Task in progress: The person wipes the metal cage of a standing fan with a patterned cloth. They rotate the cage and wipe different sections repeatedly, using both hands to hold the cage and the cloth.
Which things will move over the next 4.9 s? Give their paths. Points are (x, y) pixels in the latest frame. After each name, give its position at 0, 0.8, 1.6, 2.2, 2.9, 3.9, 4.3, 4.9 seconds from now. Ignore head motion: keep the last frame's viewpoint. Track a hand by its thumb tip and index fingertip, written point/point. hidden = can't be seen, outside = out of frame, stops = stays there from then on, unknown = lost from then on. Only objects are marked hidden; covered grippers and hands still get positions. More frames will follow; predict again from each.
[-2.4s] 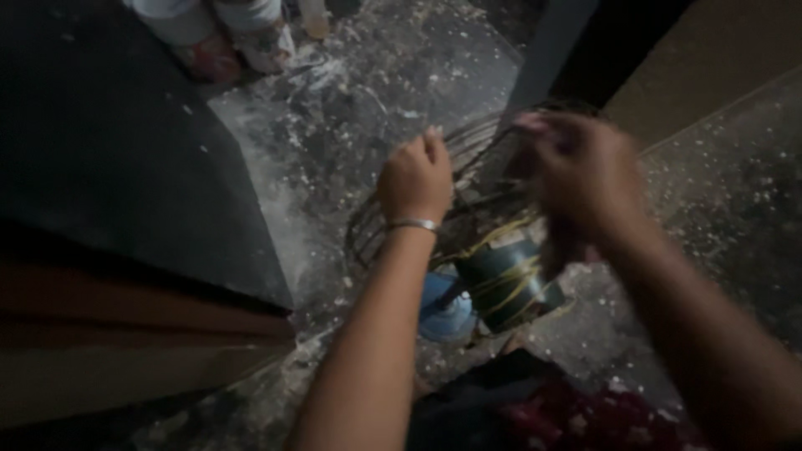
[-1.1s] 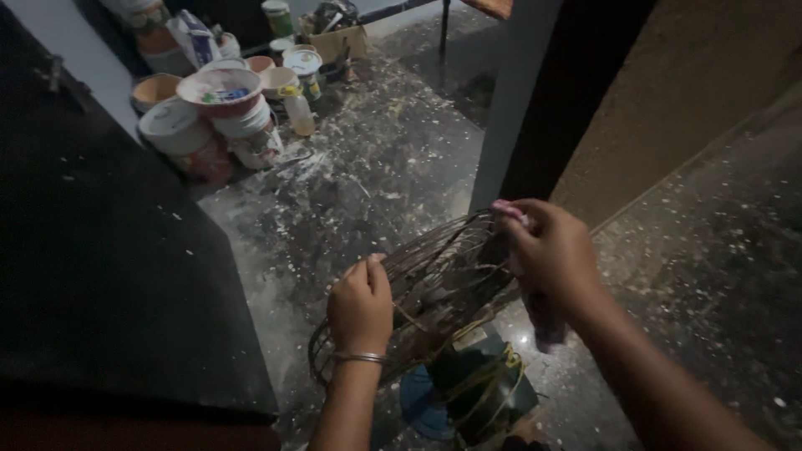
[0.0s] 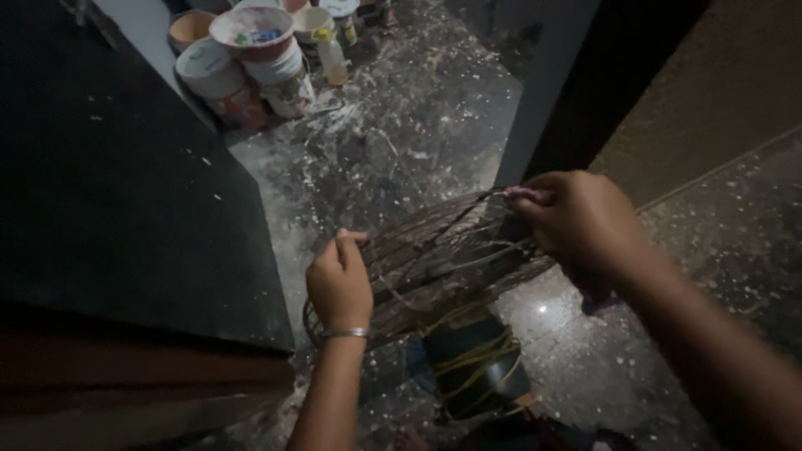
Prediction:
standing fan with wire cage: (449, 288) (446, 314) (440, 306) (443, 303) (443, 295) (443, 295) (447, 292) (437, 295)
pink and purple patterned cloth: (570, 257) (389, 254) (437, 267) (472, 276) (556, 255) (559, 251) (554, 256) (522, 262)
left hand: (342, 229)/(361, 238) (345, 239)/(363, 244) (338, 236)/(355, 242) (341, 234)/(360, 238) (345, 240)/(360, 244) stops
right hand: (520, 205)/(525, 193) (390, 264)/(395, 250) (395, 258)/(395, 250) (384, 244)/(397, 246) (488, 216)/(501, 220) (500, 195)/(504, 198) (505, 176)/(513, 174) (428, 210)/(437, 214)

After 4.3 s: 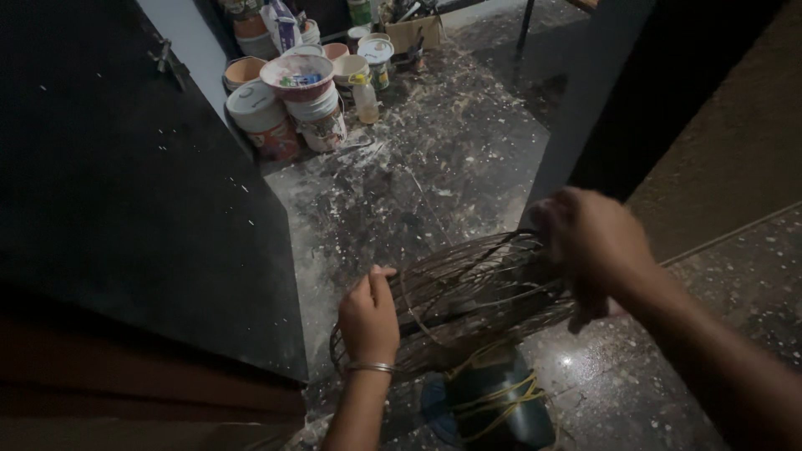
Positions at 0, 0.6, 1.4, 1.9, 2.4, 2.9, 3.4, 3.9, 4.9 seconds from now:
standing fan with wire cage: (476, 323) (466, 326) (469, 325) (468, 328) (464, 334) (468, 322) (475, 340) (464, 336) (447, 315)
pink and purple patterned cloth: (586, 294) (553, 299) (588, 274) (516, 253) (507, 291) (582, 265) (528, 279) (585, 282) (541, 307)
left hand: (375, 265)/(390, 269) (374, 264)/(387, 269) (374, 264)/(390, 270) (376, 263)/(385, 281) (377, 267)/(388, 291) (378, 265)/(392, 269) (386, 260)/(397, 278) (384, 264)/(397, 270) (369, 256)/(382, 257)
right hand: (538, 213)/(545, 212) (460, 241)/(468, 246) (507, 231)/(511, 234) (426, 259)/(441, 265) (427, 264)/(443, 261) (512, 233)/(524, 233) (413, 265)/(423, 262) (545, 233)/(555, 219) (512, 222)/(525, 213)

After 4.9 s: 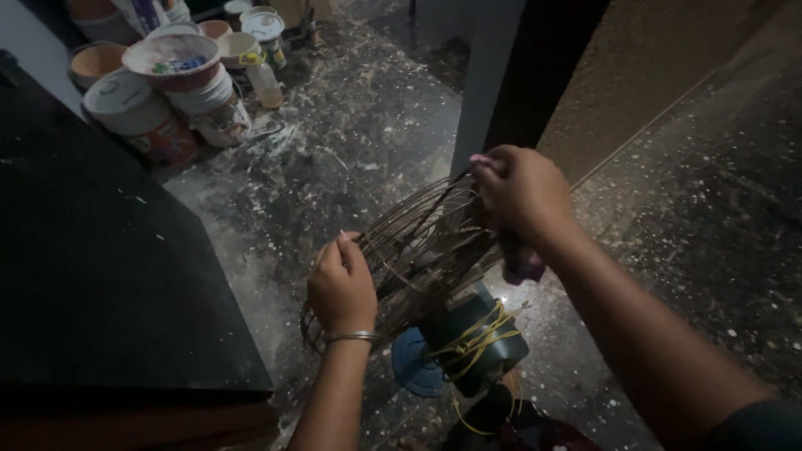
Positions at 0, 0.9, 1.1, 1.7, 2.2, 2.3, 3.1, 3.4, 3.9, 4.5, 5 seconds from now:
standing fan with wire cage: (432, 276) (455, 278) (470, 277) (485, 258) (493, 263) (490, 262) (495, 260) stops
pink and purple patterned cloth: (514, 244) (539, 226) (498, 196) (550, 213) (542, 203) (556, 213) (562, 216) (559, 230) (542, 215) (569, 232) (570, 230)
left hand: (344, 238)/(355, 236) (415, 198)/(409, 216) (434, 189)/(423, 213) (430, 190)/(423, 208) (429, 189)/(419, 209) (428, 191)/(420, 210) (427, 189)/(418, 206) (427, 187)/(417, 206) stops
right hand: (474, 173)/(481, 164) (510, 167)/(518, 161) (493, 190)/(492, 176) (538, 166)/(539, 165) (531, 169)/(526, 162) (538, 169)/(536, 164) (546, 176)/(540, 168) (550, 181)/(550, 176) (532, 192)/(529, 177) (553, 183)/(551, 178) (556, 191)/(555, 184)

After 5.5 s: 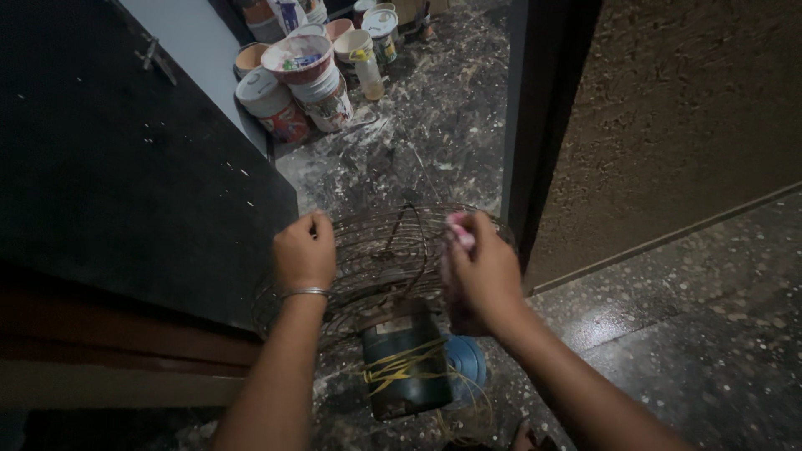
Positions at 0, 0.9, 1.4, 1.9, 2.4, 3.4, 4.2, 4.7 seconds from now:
standing fan with wire cage: (395, 288) (394, 289) (384, 316) (384, 316) (384, 316) (386, 302) (395, 296) (378, 302)
pink and purple patterned cloth: (455, 269) (501, 304) (445, 255) (389, 231) (313, 244) (354, 243) (339, 247) (277, 283)
left hand: (318, 210)/(321, 227) (318, 208)/(320, 223) (354, 201)/(344, 196) (335, 166)/(362, 167) (246, 238)/(255, 237) (339, 242)/(323, 222) (359, 217)/(347, 212) (264, 278)/(271, 280)
right hand: (457, 239)/(463, 222) (489, 246)/(491, 245) (453, 222)/(438, 200) (392, 209)/(385, 203) (376, 166)/(392, 179) (411, 205)/(412, 193) (386, 199)/(387, 185) (388, 202)/(391, 196)

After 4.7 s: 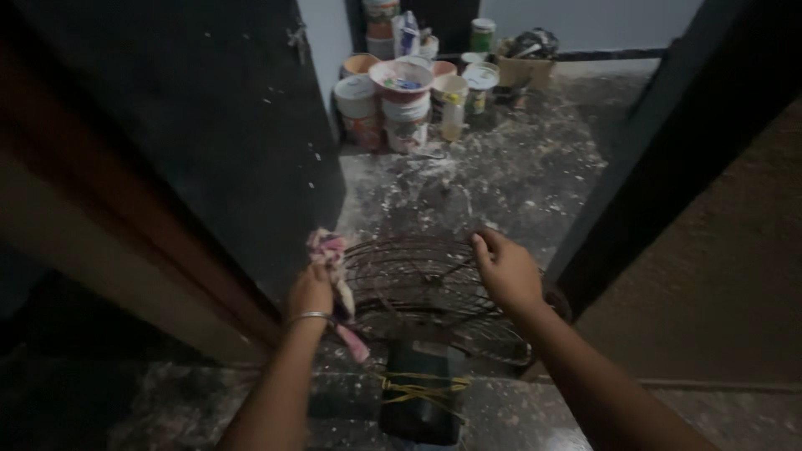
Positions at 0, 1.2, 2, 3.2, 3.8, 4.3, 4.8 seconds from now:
standing fan with wire cage: (429, 326) (407, 312) (412, 321) (454, 327) (384, 308) (386, 300) (390, 308)
pink and purple patterned cloth: (331, 269) (377, 242) (317, 255) (380, 256) (340, 242) (303, 260) (323, 258)
left hand: (324, 260)/(325, 264) (383, 239)/(376, 229) (307, 241)/(315, 249) (442, 242)/(432, 235) (319, 246)/(328, 253) (295, 254)/(301, 258) (360, 235)/(365, 224)
right hand: (478, 238)/(477, 234) (467, 234)/(464, 232) (485, 239)/(476, 234) (477, 229)/(473, 222) (434, 225)/(440, 225) (420, 218)/(423, 225) (415, 218)/(423, 226)

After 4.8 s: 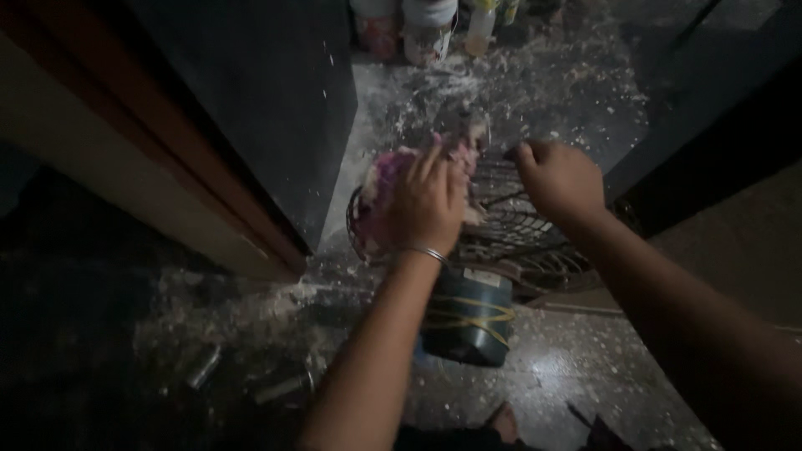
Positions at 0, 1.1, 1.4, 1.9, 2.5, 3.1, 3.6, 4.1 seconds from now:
standing fan with wire cage: (476, 248) (495, 260) (504, 258) (515, 254) (519, 245) (516, 248) (515, 259) (519, 249)
pink and purple patterned cloth: (401, 185) (420, 181) (437, 177) (448, 183) (498, 149) (448, 159) (477, 189) (445, 158)
left hand: (455, 161)/(453, 147) (493, 155)/(486, 151) (523, 172)/(513, 145) (517, 176)/(503, 153) (484, 162)/(478, 153) (531, 152)/(513, 148) (507, 228)/(514, 202) (515, 142)/(516, 129)
right hand: (523, 145)/(519, 156) (533, 150)/(527, 159) (535, 141)/(535, 152) (544, 150)/(537, 159) (550, 151)/(543, 159) (547, 148)/(542, 152) (550, 153)/(547, 156) (558, 153)/(549, 157)

